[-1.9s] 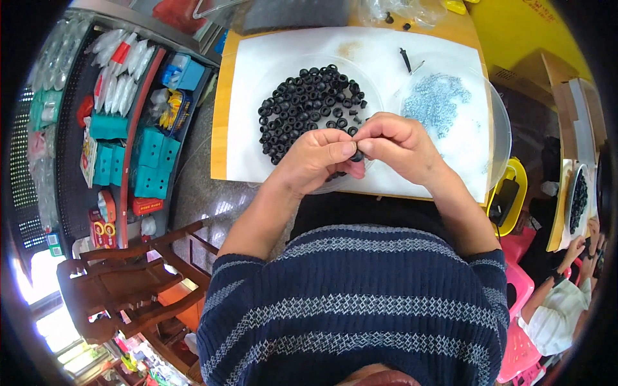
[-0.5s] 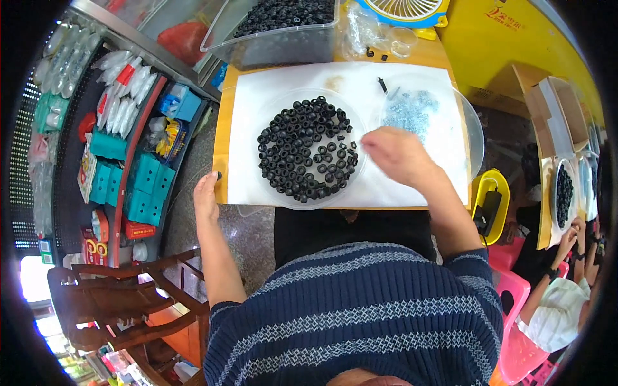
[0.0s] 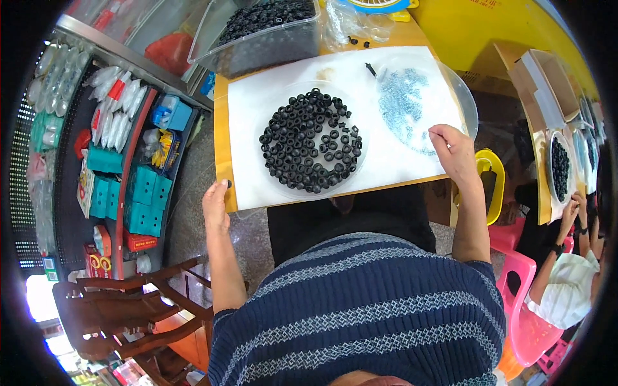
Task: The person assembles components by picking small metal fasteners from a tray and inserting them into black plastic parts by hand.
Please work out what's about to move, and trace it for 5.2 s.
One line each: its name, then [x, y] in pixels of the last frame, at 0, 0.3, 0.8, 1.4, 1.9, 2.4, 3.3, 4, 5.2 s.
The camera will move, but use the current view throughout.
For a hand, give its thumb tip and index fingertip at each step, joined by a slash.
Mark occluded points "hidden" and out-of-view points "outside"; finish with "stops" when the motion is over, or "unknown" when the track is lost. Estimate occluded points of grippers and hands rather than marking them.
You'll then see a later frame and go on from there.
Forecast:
round black plastic part: [229, 183] [226, 185] [362, 132] [345, 130] [347, 148] [292, 60] hidden hidden hidden
round black plastic part: hidden hidden hidden hidden hidden hidden hidden [344, 113] [338, 132]
left hand: [228, 179]/[232, 178] [225, 184]/[227, 180] [357, 124]/[365, 131] [342, 121]/[350, 127] [348, 142]/[353, 144] [291, 62]/[292, 58] [323, 69]/[324, 69] [341, 109]/[350, 106] [341, 136]/[342, 121]
right hand: [439, 133]/[438, 130] [449, 123]/[448, 120] [377, 123]/[371, 116] [363, 123]/[358, 116] [359, 148]/[361, 138] [440, 98]/[442, 95] [454, 97]/[452, 92] [446, 97]/[440, 93] [359, 127]/[353, 125]

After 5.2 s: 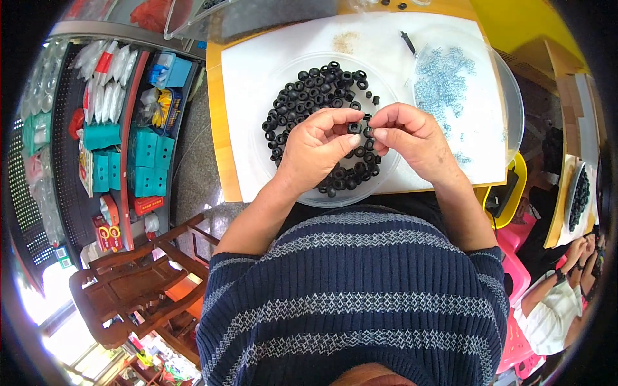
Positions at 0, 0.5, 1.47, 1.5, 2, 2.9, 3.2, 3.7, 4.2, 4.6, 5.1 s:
round black plastic part: [354, 128] [355, 128] [362, 151] [361, 152] [328, 136] [351, 132] [354, 131] [361, 133] [362, 133] [363, 136] [362, 139]
left hand: [358, 136]/[360, 114] [347, 120]/[351, 121] [355, 133]/[362, 134] [355, 135]/[362, 136] [317, 124]/[339, 122] [344, 126]/[352, 118] [347, 123]/[354, 116] [352, 128]/[359, 120] [356, 131]/[358, 120] [360, 134]/[361, 122] [361, 137]/[362, 125]
right hand: [382, 129]/[375, 123] [378, 133]/[371, 128] [373, 148]/[370, 136] [372, 149]/[370, 136] [381, 99]/[378, 93] [375, 133]/[362, 115] [382, 138]/[364, 117] [376, 134]/[377, 120] [378, 133]/[372, 124] [380, 132]/[371, 126] [378, 135]/[373, 131]

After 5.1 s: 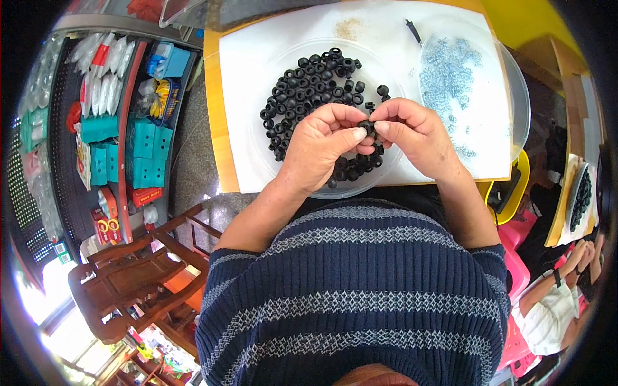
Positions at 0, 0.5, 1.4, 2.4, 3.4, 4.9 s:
round black plastic part: [365, 128] [364, 128] [367, 157] [348, 137] hidden hidden
small black plastic insert: [373, 127] [372, 126] [377, 156] hidden hidden hidden
left hand: [363, 126]/[364, 114] [361, 126]/[362, 114] [363, 154]/[364, 140] [339, 130]/[341, 118] [366, 88]/[360, 80] [322, 144]/[321, 132]
right hand: [382, 125]/[377, 121] [383, 120]/[375, 118] [386, 147]/[349, 134] [398, 147]/[376, 123] [497, 104]/[495, 98] [411, 106]/[412, 105]

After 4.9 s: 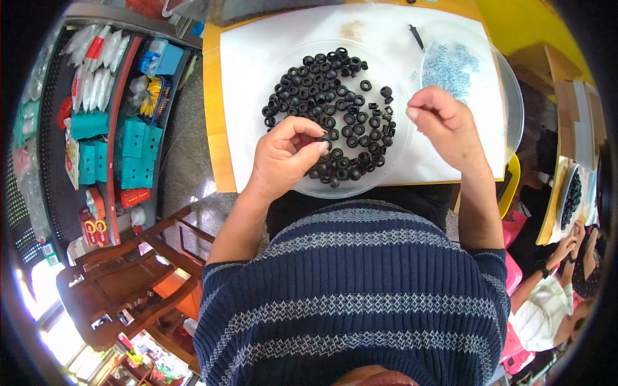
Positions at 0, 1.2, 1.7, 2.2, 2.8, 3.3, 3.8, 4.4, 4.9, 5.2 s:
round black plastic part: [323, 142] [361, 137] [369, 137] [370, 138] [371, 137] [368, 146] [376, 156] [314, 67] hidden hidden
left hand: [325, 143]/[325, 131] [361, 138]/[361, 121] [368, 137]/[368, 123] [370, 138]/[370, 124] [373, 140]/[368, 113] [373, 150]/[369, 117] [377, 167]/[379, 146] [313, 71]/[312, 55] [361, 63]/[360, 53] [368, 89]/[367, 75]
right hand: [414, 108]/[415, 107] [376, 136]/[372, 128] [388, 126]/[380, 130] [389, 127]/[382, 131] [389, 127]/[382, 133] [388, 131]/[368, 152] [389, 147]/[375, 165] [491, 117]/[494, 109] [492, 121]/[492, 112] [475, 115]/[472, 109]

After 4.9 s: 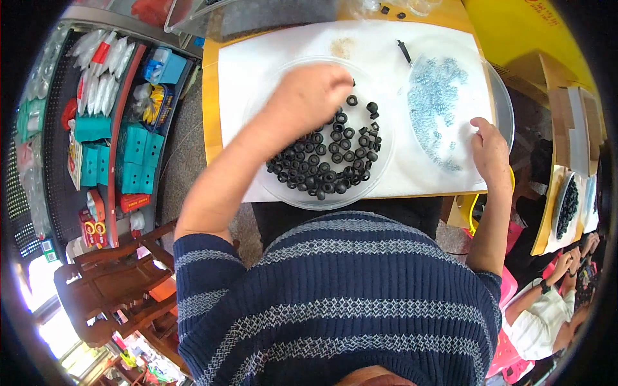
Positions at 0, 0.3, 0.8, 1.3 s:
round black plastic part: hidden hidden [345, 137] [351, 165]
left hand: [346, 81]/[345, 70] [354, 105]/[354, 92] [342, 138]/[348, 123] [344, 159]/[349, 151]
right hand: [480, 132]/[480, 123] [460, 127]/[458, 121] [364, 144]/[360, 139] [355, 165]/[360, 155]

